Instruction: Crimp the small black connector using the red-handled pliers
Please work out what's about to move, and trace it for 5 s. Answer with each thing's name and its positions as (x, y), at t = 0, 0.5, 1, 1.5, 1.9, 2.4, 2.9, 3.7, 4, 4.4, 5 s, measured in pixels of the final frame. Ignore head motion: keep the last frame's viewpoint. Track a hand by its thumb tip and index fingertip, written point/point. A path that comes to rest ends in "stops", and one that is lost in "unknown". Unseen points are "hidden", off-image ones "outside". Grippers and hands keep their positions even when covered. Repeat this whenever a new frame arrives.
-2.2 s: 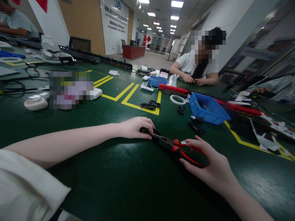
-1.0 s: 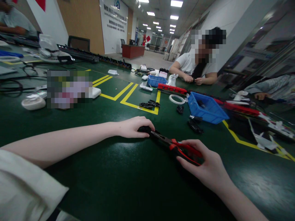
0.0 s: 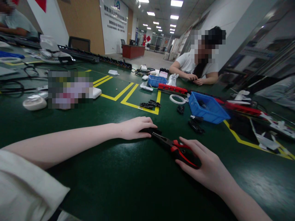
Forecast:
red-handled needle-nose pliers: (175, 147) (178, 146) (182, 146) (179, 146) stops
small black connector: (152, 131) (153, 132) (156, 135) (155, 136) stops
left hand: (150, 136)/(159, 129) (151, 135)/(159, 130) (151, 134)/(158, 134) (151, 137)/(158, 135) (151, 138)/(156, 137) (150, 138)/(153, 138) stops
right hand: (179, 158)/(178, 138) (181, 155)/(177, 140) (184, 154)/(182, 140) (181, 155)/(179, 141) (181, 155)/(178, 142) (180, 156)/(178, 141) (180, 154)/(178, 140) (181, 155)/(178, 141) (182, 155)/(179, 142) (181, 156)/(178, 143) (181, 157)/(177, 144)

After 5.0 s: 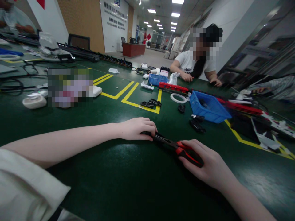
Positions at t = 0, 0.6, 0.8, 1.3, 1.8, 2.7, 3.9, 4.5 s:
right hand: (182, 156)/(178, 144) (184, 157)/(180, 145) (183, 157)/(178, 145) (185, 158)/(180, 145) (186, 155)/(184, 141) (185, 156)/(183, 143) (185, 157)/(182, 144) (186, 156)/(184, 142)

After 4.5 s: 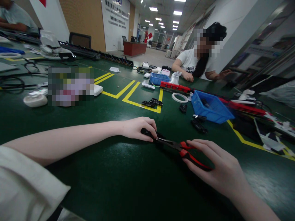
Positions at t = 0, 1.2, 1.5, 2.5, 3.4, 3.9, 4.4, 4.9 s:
left hand: (151, 141)/(156, 140) (152, 141)/(156, 139) (152, 141)/(156, 140) (152, 141)/(156, 139) (152, 141)/(156, 140) (152, 141)/(155, 139) (152, 141)/(161, 132) (152, 141)/(160, 133)

